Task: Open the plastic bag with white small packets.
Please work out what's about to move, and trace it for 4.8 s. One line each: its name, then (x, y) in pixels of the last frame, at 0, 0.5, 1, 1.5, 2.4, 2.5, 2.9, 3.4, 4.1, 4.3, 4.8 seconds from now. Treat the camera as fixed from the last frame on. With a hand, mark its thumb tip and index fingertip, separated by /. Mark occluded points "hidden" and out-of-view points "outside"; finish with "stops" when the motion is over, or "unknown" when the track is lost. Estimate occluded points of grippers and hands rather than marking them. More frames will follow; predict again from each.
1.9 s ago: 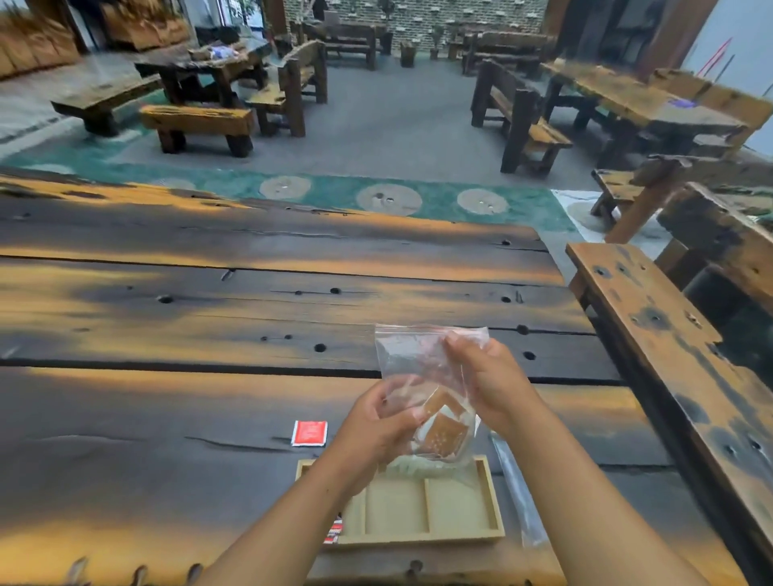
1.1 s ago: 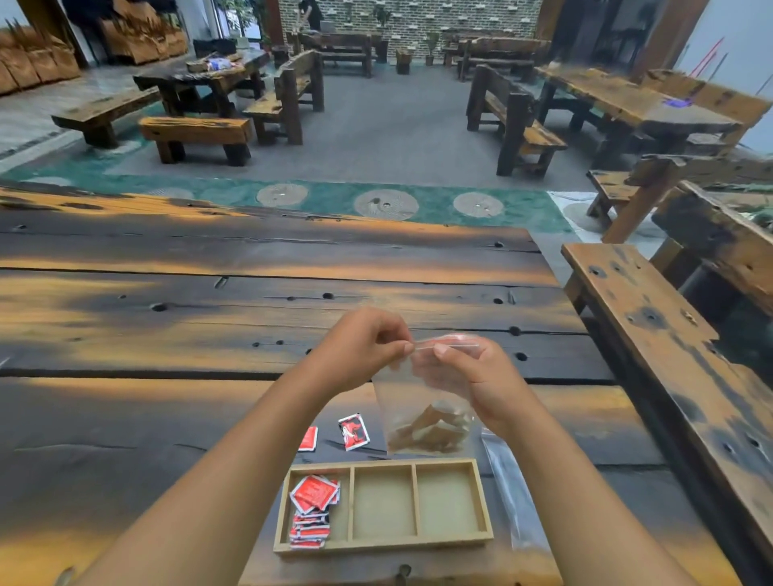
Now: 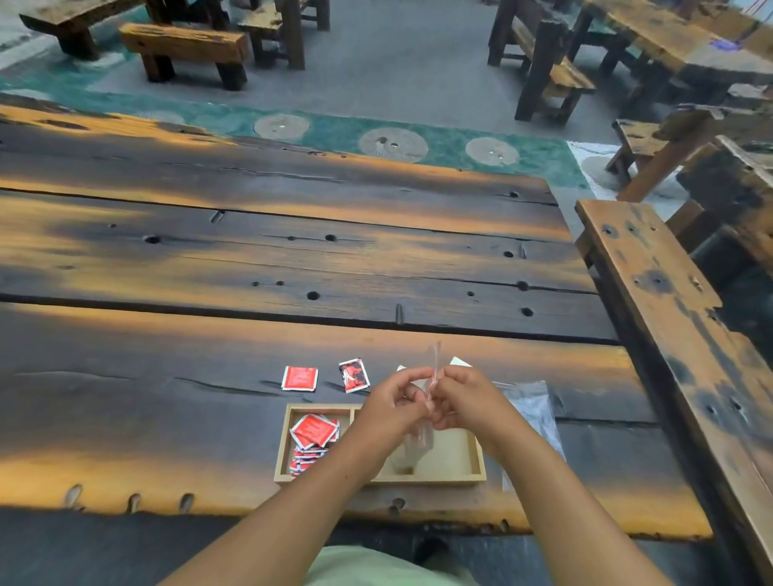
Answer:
clear zip plastic bag: (423, 413) (423, 424) (429, 434) (430, 442) (419, 444) (427, 439) (471, 427) (502, 412) (487, 386) (463, 392) (460, 447)
bunch of white and brown packets: (411, 453) (416, 459) (421, 471) (426, 485) (408, 458) (421, 454) (483, 448) (487, 427) (467, 458) (455, 436) (459, 489)
left hand: (431, 406)/(439, 374) (445, 391)/(434, 407) (437, 406)/(437, 418) (429, 406)/(439, 411) (384, 404)/(366, 414) (388, 392)/(370, 404) (454, 465)/(439, 364) (532, 495)/(478, 313) (508, 323)/(499, 257) (494, 323)/(493, 317) (448, 387)/(483, 410)
right hand: (436, 389)/(427, 397) (428, 404)/(424, 417) (433, 421)/(435, 435) (437, 407)/(423, 414) (481, 417)/(491, 436) (485, 412)/(485, 430) (507, 396)/(508, 417) (551, 362)/(564, 390) (521, 373)/(463, 343) (487, 423)/(453, 402) (478, 470)/(458, 459)

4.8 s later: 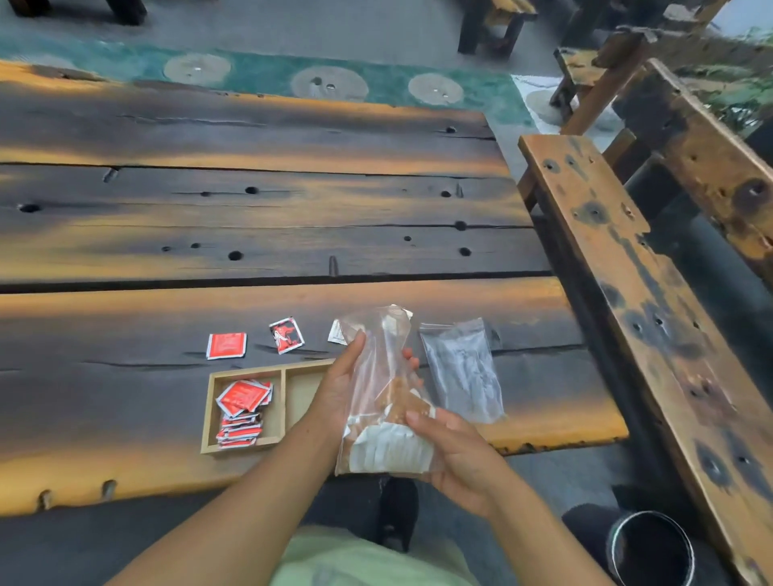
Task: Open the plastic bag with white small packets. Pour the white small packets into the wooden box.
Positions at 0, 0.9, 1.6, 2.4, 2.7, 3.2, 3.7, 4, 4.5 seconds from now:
clear zip plastic bag: (384, 393) (386, 421) (390, 421) (397, 422) (393, 424) (389, 415) (410, 401) (449, 383) (468, 370)
bunch of white and brown packets: (389, 433) (388, 450) (390, 421) (384, 387) stops
left hand: (370, 334)/(409, 353) (373, 375)/(408, 396) (370, 371)/(406, 388) (360, 369)/(408, 392) (363, 366)/(410, 392) (364, 366)/(399, 384) (384, 350)/(401, 348) (420, 324)/(432, 328) (444, 330)/(443, 319)
right hand: (399, 413)/(383, 405) (397, 435)/(387, 438) (405, 426)/(394, 426) (414, 428)/(400, 431) (413, 434)/(396, 434) (407, 423)/(393, 425) (433, 424)/(420, 428) (470, 411)/(464, 422) (490, 399)/(505, 407)

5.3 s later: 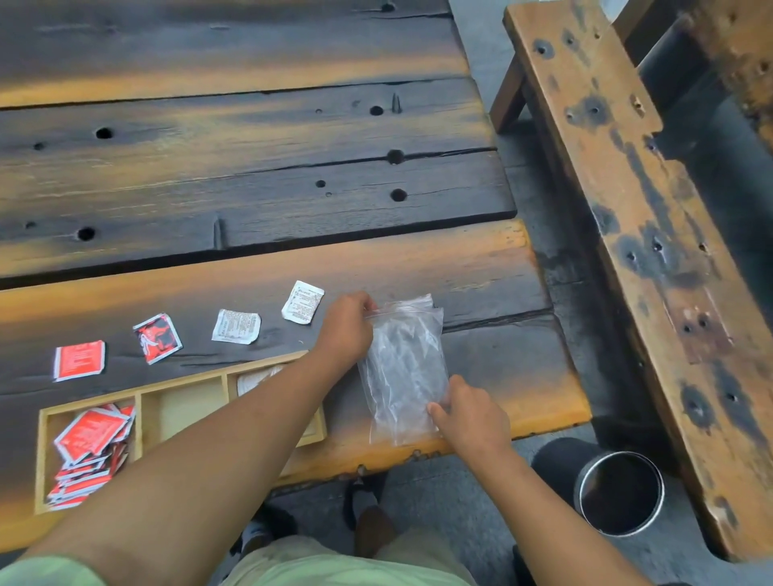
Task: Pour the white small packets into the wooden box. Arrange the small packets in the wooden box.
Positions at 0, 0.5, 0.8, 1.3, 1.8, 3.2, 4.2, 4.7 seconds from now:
bunch of white and brown packets: (260, 383) (260, 383) (260, 383) (269, 409) (268, 409) (278, 414) (285, 410) (285, 410)
bunch of red packets: (91, 453) (91, 453) (91, 453) (91, 453) (91, 453) (91, 453) (89, 455) (113, 441)
left hand: (356, 326)/(374, 317) (350, 328)/(358, 301) (271, 366)/(283, 352) (239, 415)/(248, 390) (255, 421)/(256, 421) (262, 405)/(261, 390) (58, 474)/(71, 434) (87, 482)/(90, 419)
right hand: (434, 399)/(448, 397) (443, 396)/(470, 385) (362, 404)/(370, 385) (285, 413)/(288, 385) (284, 418)/(284, 418) (281, 407)/(288, 391) (71, 490)/(78, 432) (91, 483)/(101, 422)

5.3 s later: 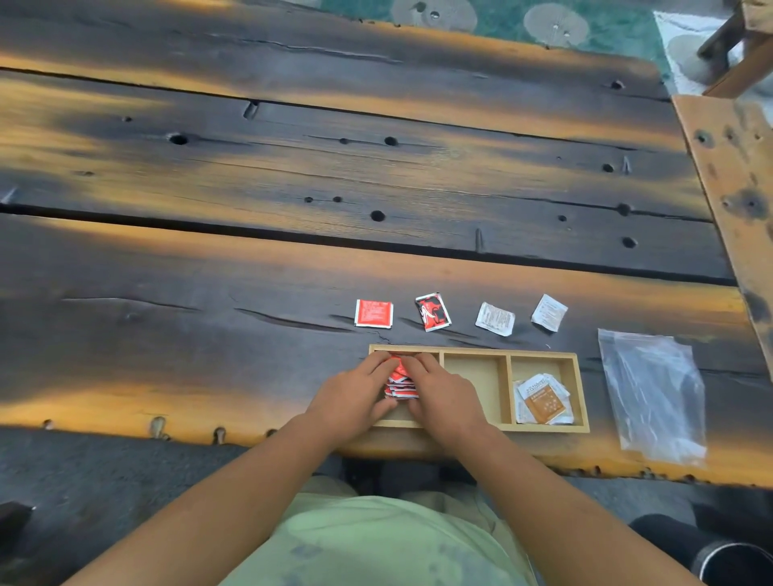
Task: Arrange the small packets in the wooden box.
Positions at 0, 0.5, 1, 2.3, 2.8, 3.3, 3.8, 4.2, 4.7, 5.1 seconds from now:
red packet with white border: (374, 313) (374, 313) (374, 313) (374, 313) (374, 313) (374, 313) (378, 313) (398, 346) (411, 391) (413, 403)
left hand: (396, 399)/(398, 357) (398, 385)/(388, 373) (406, 400)/(398, 371) (403, 391)/(403, 367) (376, 351)/(383, 342) (364, 318)/(359, 297) (367, 311)/(360, 307) (389, 335)/(389, 329) (402, 383)/(402, 376) (406, 394)/(402, 377)
right hand: (411, 394)/(401, 357) (410, 388)/(413, 375) (410, 394)/(418, 370) (415, 387)/(413, 363) (414, 347)/(413, 338) (379, 316)/(388, 299) (386, 308)/(393, 303) (408, 341)/(413, 335) (423, 384)/(424, 376) (424, 400)/(437, 388)

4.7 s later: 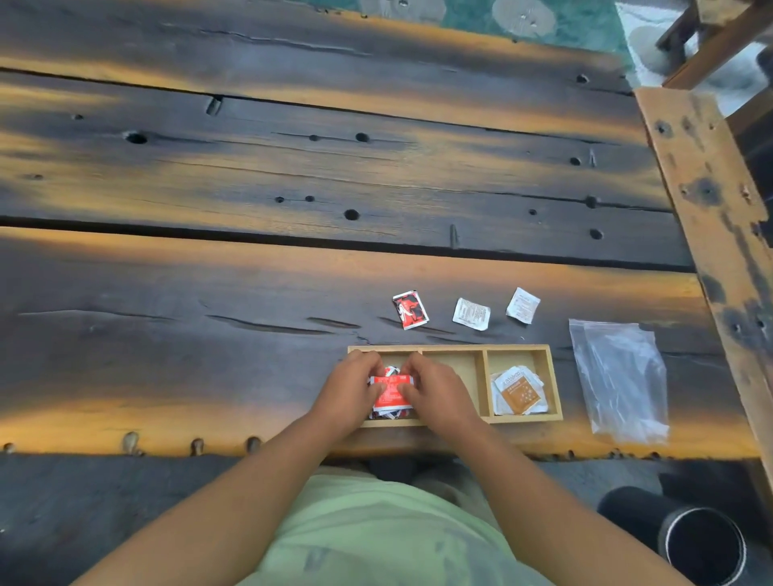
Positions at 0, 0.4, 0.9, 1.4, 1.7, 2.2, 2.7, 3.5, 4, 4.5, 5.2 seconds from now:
red packet with white border: (391, 390) (393, 402) (392, 406) (392, 406) (392, 406) (392, 406) (392, 406) (392, 406) hidden hidden hidden
red and black packet: (409, 309) (409, 309) (409, 309) (411, 308) (410, 309) (406, 310) (396, 326) (392, 398) (392, 397) (393, 397) (403, 394)
left hand: (382, 383)/(382, 377) (386, 394)/(382, 378) (380, 365)/(379, 360) (393, 308)/(396, 301) (407, 303)/(401, 287) (400, 300)/(392, 295) (388, 315)/(380, 321) (388, 394)/(378, 387) (391, 384)/(381, 369) (395, 380)/(387, 361) (458, 324)/(456, 315)
right hand: (403, 383)/(403, 375) (404, 399)/(416, 387) (420, 368)/(421, 373) (421, 314)/(429, 313) (405, 314)/(431, 305) (407, 315)/(416, 307) (400, 324)/(412, 322) (399, 401)/(414, 386) (400, 395)/(415, 384) (403, 386)/(416, 380) (490, 318)/(490, 318)

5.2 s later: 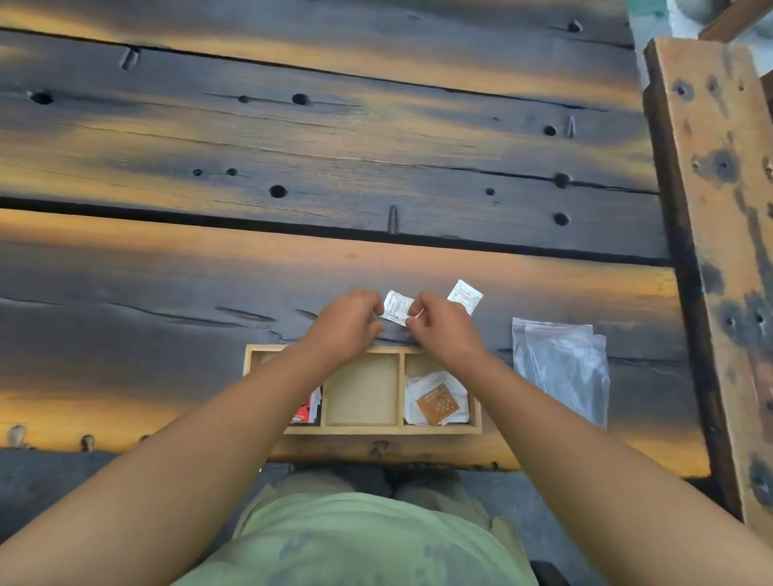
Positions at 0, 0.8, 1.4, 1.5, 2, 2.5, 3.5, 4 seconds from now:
white printed packet: (397, 308) (399, 318) (426, 344) (428, 360) (434, 405) stops
left hand: (378, 323)/(378, 312) (392, 310)/(389, 299) (418, 332)/(417, 328) (421, 350)/(418, 344) (429, 397)/(425, 390) (428, 399)/(424, 387) (462, 315)/(441, 300) (455, 312)/(443, 306)
right hand: (412, 318)/(413, 318) (412, 313)/(414, 308) (442, 333)/(444, 335) (443, 352)/(447, 351) (451, 394)/(452, 389) (448, 396)/(451, 382) (473, 298)/(479, 287) (465, 301)/(474, 298)

